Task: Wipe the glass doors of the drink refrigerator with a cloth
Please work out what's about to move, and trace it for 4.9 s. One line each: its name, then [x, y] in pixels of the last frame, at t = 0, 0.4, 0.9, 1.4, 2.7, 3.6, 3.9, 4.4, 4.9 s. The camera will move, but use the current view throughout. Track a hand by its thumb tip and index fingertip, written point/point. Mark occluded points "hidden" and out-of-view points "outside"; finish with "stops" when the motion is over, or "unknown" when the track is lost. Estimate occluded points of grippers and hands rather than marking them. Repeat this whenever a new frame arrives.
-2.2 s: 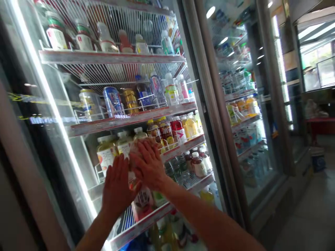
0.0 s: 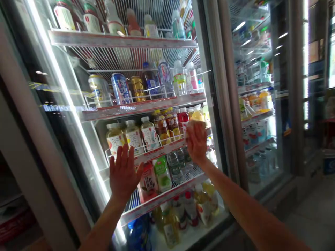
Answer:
small beige cloth: [195, 129] [188, 131] [202, 135] [214, 136] [218, 149] [203, 144] [213, 134] [208, 128] [188, 137]
right hand: [183, 141]/[182, 128] [182, 145]/[179, 134] [193, 146]/[192, 134] [202, 144]/[204, 133] [206, 159]/[209, 148] [194, 157]/[197, 145] [201, 146]/[204, 134] [199, 141]/[201, 129] [191, 144]/[188, 133]

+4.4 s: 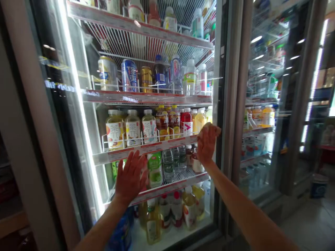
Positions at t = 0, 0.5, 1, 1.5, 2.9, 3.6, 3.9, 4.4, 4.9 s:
small beige cloth: [210, 131] [189, 137] [189, 129] [159, 144] [88, 144] [83, 134] [117, 136] [127, 126] [163, 143]
left hand: [147, 169]/[145, 156] [146, 169]/[145, 156] [147, 169]/[145, 156] [164, 161]/[161, 145] [112, 156]/[98, 142] [116, 150]/[104, 133] [128, 150]/[124, 135] [137, 142]/[131, 126] [152, 148]/[159, 134]
right hand: [199, 143]/[204, 131] [191, 145]/[190, 133] [180, 144]/[179, 132] [167, 158]/[170, 139] [178, 149]/[180, 136] stops

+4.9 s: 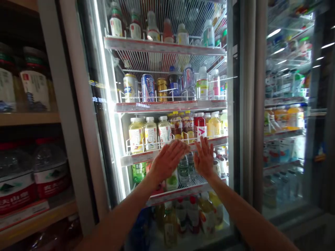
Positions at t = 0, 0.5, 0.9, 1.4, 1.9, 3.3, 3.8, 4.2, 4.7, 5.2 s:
small beige cloth: [180, 147] [166, 137] [170, 135] [167, 129] [173, 140] [217, 122] [191, 124] [230, 114] [230, 104] [212, 101]
left hand: [170, 151]/[176, 139] [168, 150]/[172, 137] [172, 150]/[177, 137] [170, 147]/[173, 133] [171, 147]/[173, 133] unknown
right hand: [194, 153]/[195, 140] [194, 153]/[195, 141] [194, 153]/[195, 141] [195, 153]/[195, 141] [195, 153]/[196, 141] [208, 135]/[215, 121] [190, 136]/[190, 122] [219, 117]/[226, 106] [216, 107]/[223, 98] [197, 109]/[204, 94]

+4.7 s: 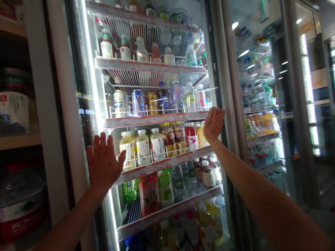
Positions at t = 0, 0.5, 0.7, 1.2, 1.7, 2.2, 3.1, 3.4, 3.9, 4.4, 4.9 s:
small beige cloth: [216, 116] [200, 114] [144, 127] [101, 134] [147, 143] [167, 154] [214, 159] [200, 164] [179, 169] [173, 173] [202, 172]
left hand: [125, 151]/[111, 135] [124, 152]/[110, 136] [115, 152]/[102, 136] [88, 162]/[72, 145] [118, 167]/[107, 150] [152, 177]/[148, 162] [155, 186]/[154, 172] [149, 189]/[145, 176] [132, 196]/[126, 184] [124, 203]/[116, 192] [142, 201]/[137, 190]
right hand: [205, 119]/[209, 110] [187, 121]/[192, 108] [150, 139]/[143, 126] [109, 149]/[92, 140] [148, 156]/[142, 144] [170, 165]/[165, 153] [204, 167]/[209, 155] [194, 175]/[194, 164] [173, 182]/[171, 170] [170, 186]/[168, 175] [196, 184]/[196, 172]

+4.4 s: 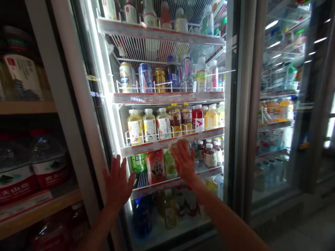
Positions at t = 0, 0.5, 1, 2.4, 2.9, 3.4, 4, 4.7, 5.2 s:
small beige cloth: [180, 149] [207, 151] [207, 153] [184, 155] [172, 158] [172, 160] [171, 167] [180, 164] [179, 171]
left hand: [135, 170]/[127, 159] [150, 170]/[146, 159] [150, 170]/[146, 159] [151, 173]/[147, 160] unknown
right hand: [176, 160]/[174, 150] [199, 161]/[201, 150] [201, 164]/[203, 153] [181, 166]/[180, 154] [171, 172]/[167, 162] [170, 171]/[167, 161] [172, 179]/[165, 170] [179, 176]/[176, 165] [184, 181]/[179, 170]

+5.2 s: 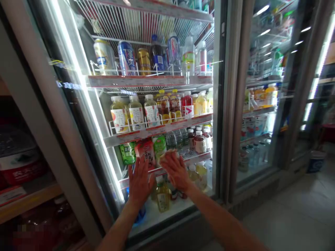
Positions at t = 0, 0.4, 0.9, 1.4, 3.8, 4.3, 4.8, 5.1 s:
small beige cloth: [168, 158] [205, 144] [177, 150] [148, 165] [136, 176] [132, 184] [106, 149] [127, 143]
left hand: [152, 173]/[149, 161] [152, 173]/[149, 161] [151, 174]/[149, 162] [134, 178]/[127, 167] [131, 191]/[139, 180] [126, 194]/[138, 182] [114, 164]/[115, 151] [127, 152]/[132, 140]
right hand: [173, 168]/[167, 157] [199, 153]/[203, 142] [177, 160]/[173, 149] [154, 174]/[144, 167] [176, 155]/[176, 141] unknown

